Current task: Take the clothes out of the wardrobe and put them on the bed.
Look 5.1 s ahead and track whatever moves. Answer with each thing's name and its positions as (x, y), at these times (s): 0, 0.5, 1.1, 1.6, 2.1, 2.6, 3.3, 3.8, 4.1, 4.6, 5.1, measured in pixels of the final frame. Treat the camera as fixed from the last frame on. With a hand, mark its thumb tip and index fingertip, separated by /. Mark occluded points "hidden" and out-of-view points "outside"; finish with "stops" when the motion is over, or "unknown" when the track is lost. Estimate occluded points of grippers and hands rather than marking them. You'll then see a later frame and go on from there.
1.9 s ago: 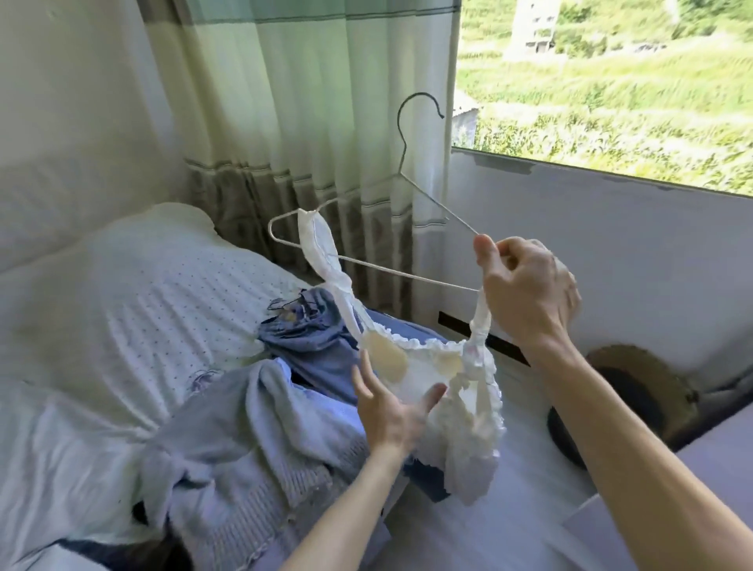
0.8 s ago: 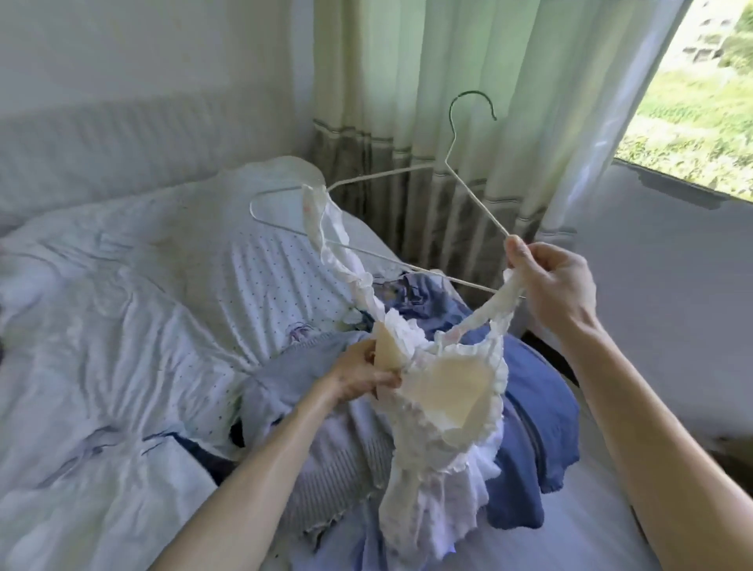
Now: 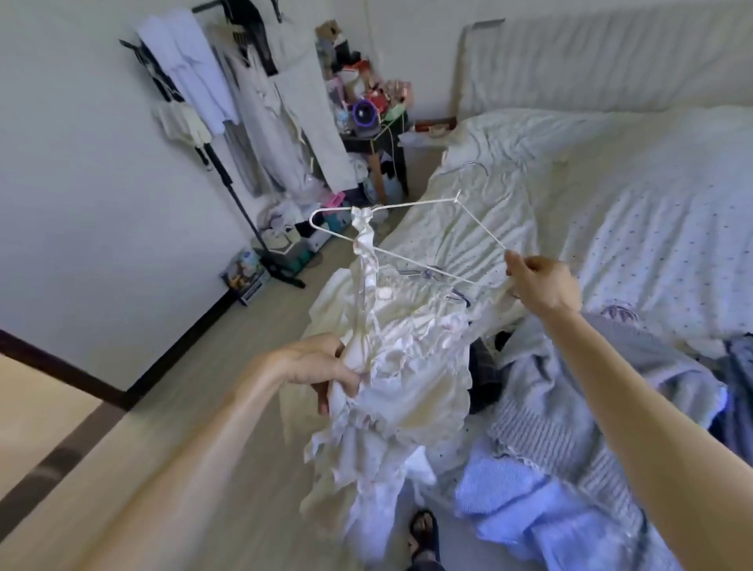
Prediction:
white ruffled camisole on wire hanger: (388, 406) (351, 333) (379, 297) (393, 308) (395, 308) (400, 286) stops
left hand: (355, 395)/(339, 382) (333, 330)/(325, 333) (365, 282)/(357, 277) (387, 276)/(383, 267) (390, 271)/(392, 267) (446, 273)/(455, 261) outside unknown
right hand: (510, 249)/(505, 278) (441, 241)/(447, 269) (442, 256)/(441, 270) (441, 285)/(445, 290) (444, 284)/(454, 283) (517, 303)/(519, 297) unknown

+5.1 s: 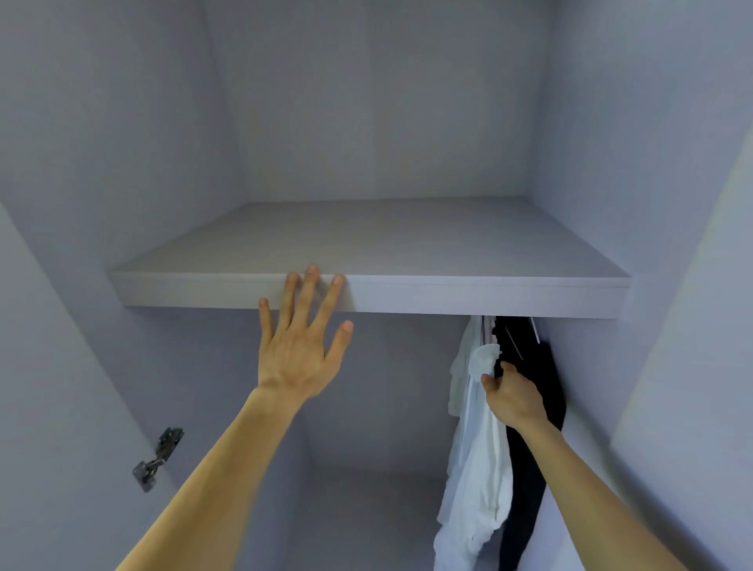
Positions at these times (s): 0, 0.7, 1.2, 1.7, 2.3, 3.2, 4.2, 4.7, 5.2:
white blouse on pink hanger: (476, 453) (437, 436) (400, 498) outside hidden hidden hidden hidden hidden
left hand: (343, 322)/(331, 276) (350, 325)/(331, 278) (341, 356)/(330, 312) (224, 516)/(254, 487) unknown
right hand: (485, 375)/(498, 371) (431, 357)/(433, 333) (381, 460)/(376, 430) outside outside unknown

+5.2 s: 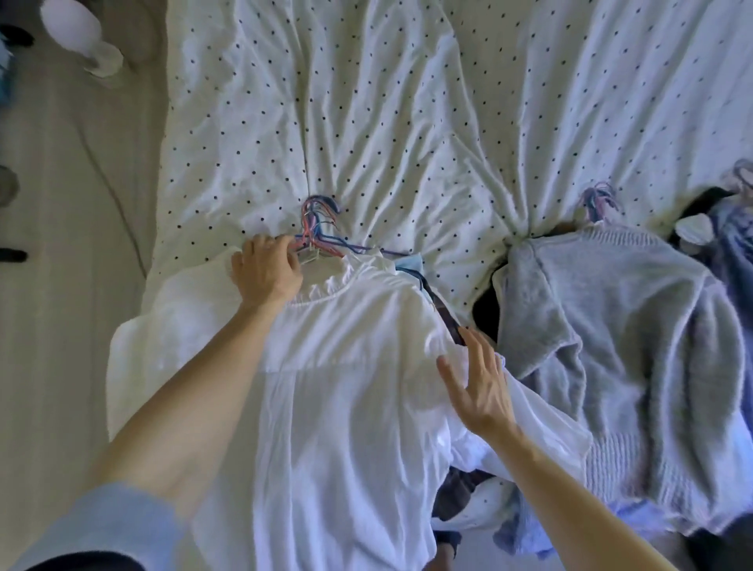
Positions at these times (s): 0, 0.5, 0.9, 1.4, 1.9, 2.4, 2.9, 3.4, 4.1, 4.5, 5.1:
white blouse on pink hanger: (341, 412) (307, 375) (288, 366) (244, 362) stops
left hand: (289, 253)/(287, 240) (410, 498)/(402, 445) outside/(393, 523) outside/(446, 532) outside outside outside unknown
right hand: (442, 356)/(462, 330) (526, 509)/(538, 509) outside outside outside unknown

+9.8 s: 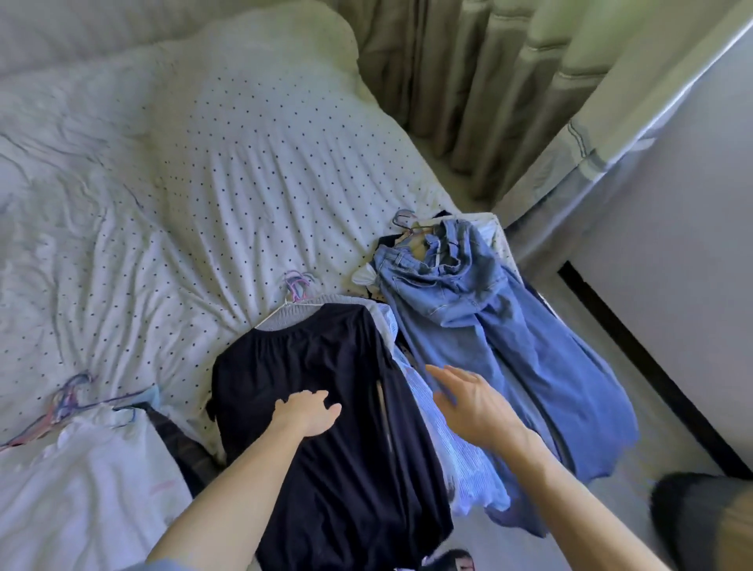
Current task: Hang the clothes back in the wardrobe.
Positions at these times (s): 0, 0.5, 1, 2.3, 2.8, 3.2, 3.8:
blue jeans on black hanger: (506, 341) (506, 341) (506, 341) (491, 356) (558, 413) outside outside
left hand: (337, 402)/(323, 390) (487, 362)/(473, 330) (440, 289)/(425, 271) (468, 282)/(464, 272) (737, 453)/(708, 432) unknown
right hand: (441, 391)/(429, 363) (642, 422)/(626, 382) (554, 325)/(548, 301) (515, 277)/(519, 274) (749, 416)/(746, 409) outside unknown

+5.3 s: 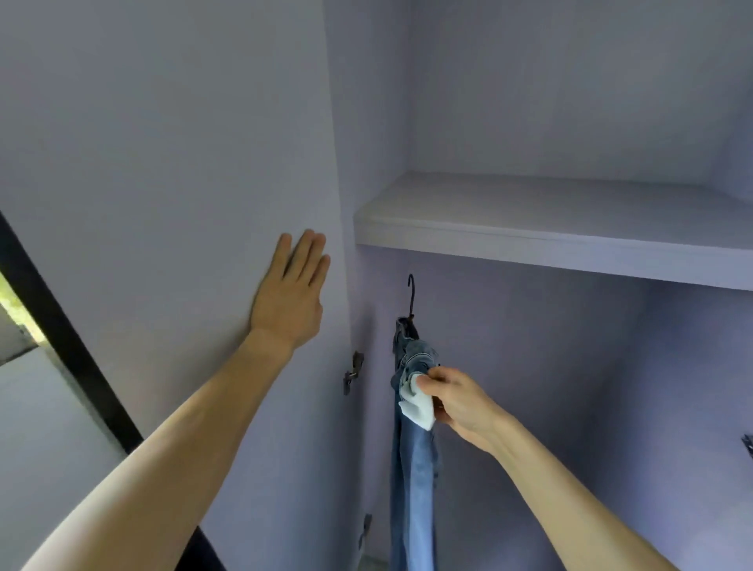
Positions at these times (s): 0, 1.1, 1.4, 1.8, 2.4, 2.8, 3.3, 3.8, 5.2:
blue jeans on black hanger: (414, 447) (401, 356) (395, 382) (401, 344) (398, 348) (397, 348) (397, 348) hidden hidden
left hand: (322, 293)/(329, 248) (322, 279)/(336, 241) (321, 280)/(336, 242) (320, 280)/(335, 242) (319, 279)/(334, 243) (320, 287)/(333, 247) outside unknown
right hand: (416, 380)/(412, 390) (379, 321)/(378, 324) (373, 345)/(370, 349) (373, 283)/(374, 286) (374, 300)/(378, 297) (365, 336)/(366, 321) (331, 552)/(304, 537) unknown

